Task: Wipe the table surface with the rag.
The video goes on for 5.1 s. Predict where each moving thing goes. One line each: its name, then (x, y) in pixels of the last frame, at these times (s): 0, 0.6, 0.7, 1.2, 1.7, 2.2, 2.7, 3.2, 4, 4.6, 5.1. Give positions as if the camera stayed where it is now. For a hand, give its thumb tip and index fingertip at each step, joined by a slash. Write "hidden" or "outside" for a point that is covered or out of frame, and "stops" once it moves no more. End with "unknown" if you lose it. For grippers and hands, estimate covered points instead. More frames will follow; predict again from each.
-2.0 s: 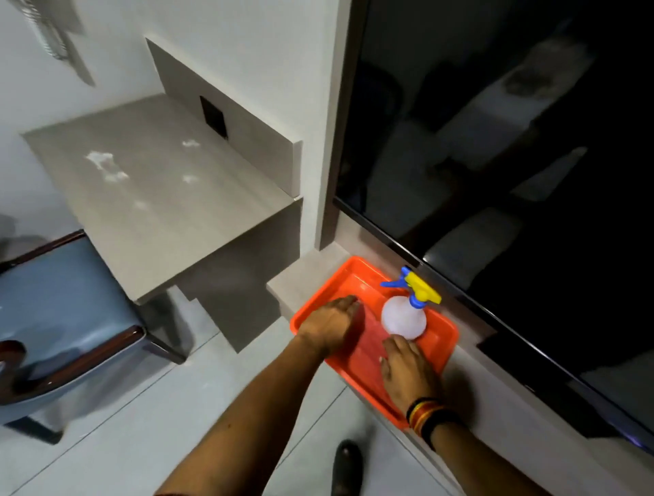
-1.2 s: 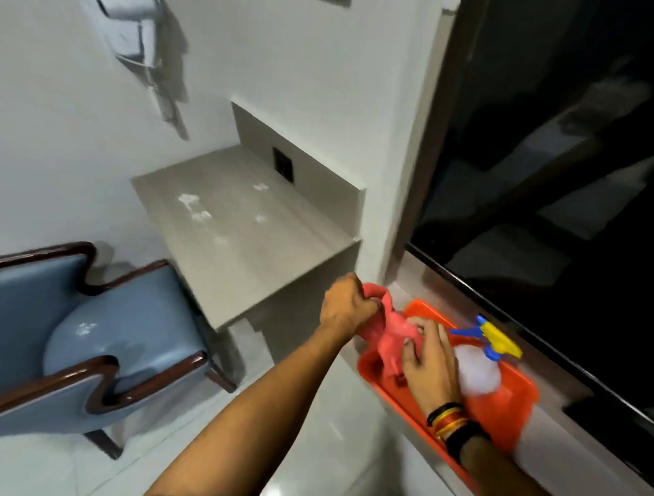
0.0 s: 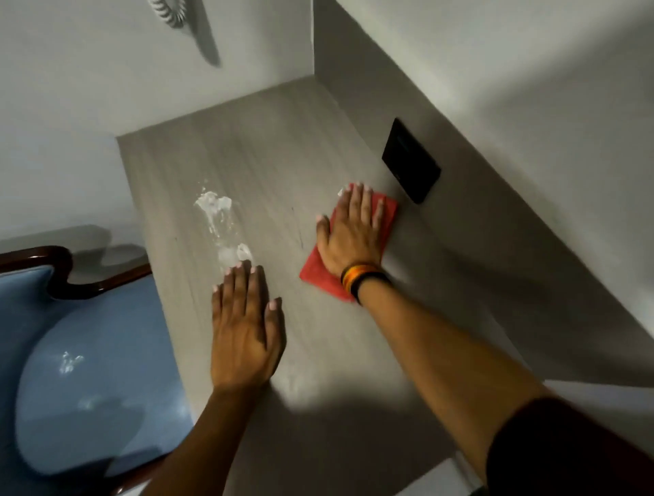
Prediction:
red cloth rag: (348, 243) (445, 378) (438, 359) (351, 201) (317, 249) (277, 223) (202, 166) (273, 337) (175, 183) (319, 179) (249, 176)
left hand: (272, 303)/(253, 267) (288, 315)/(281, 279) (287, 315)/(280, 280) (280, 310)/(269, 274) (242, 309)/(216, 287) (276, 237)/(262, 204) (210, 163)/(199, 140) (292, 360)/(277, 316) (183, 178)/(166, 159) (324, 192)/(335, 169) (258, 180)/(248, 156)
right hand: (323, 221)/(350, 192) (435, 349)/(465, 321) (423, 327)/(452, 300) (335, 187)/(346, 164) (301, 239)/(294, 210) (325, 195)/(336, 177) (325, 195)/(336, 176) (321, 196)/(336, 177) (319, 198)/(332, 178) (331, 232)/(348, 208) (333, 230)/(349, 206)

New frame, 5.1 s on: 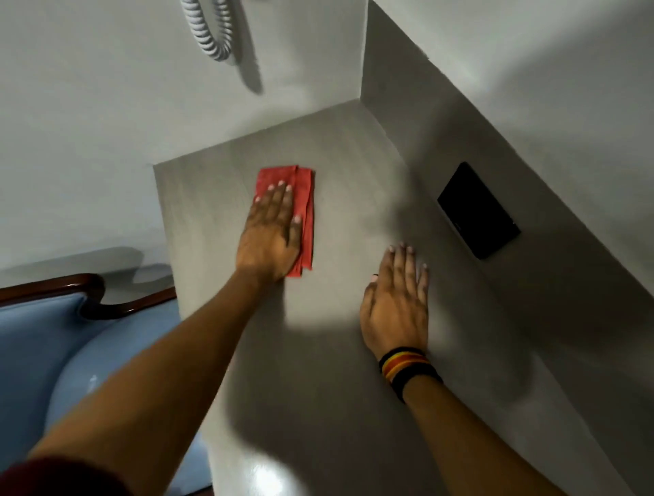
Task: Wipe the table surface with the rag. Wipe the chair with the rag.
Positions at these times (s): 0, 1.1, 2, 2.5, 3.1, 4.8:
red cloth rag: (287, 217) (38, 446) (144, 371) (141, 461) (101, 381) outside
left hand: (296, 219)/(286, 191) (83, 474)/(92, 423) (57, 417)/(48, 399) (56, 417)/(50, 398) (61, 415)/(54, 397) outside
right hand: (378, 281)/(396, 252) (2, 450)/outside (127, 365)/(141, 337) (140, 480)/(111, 460) (84, 389)/(77, 362) outside

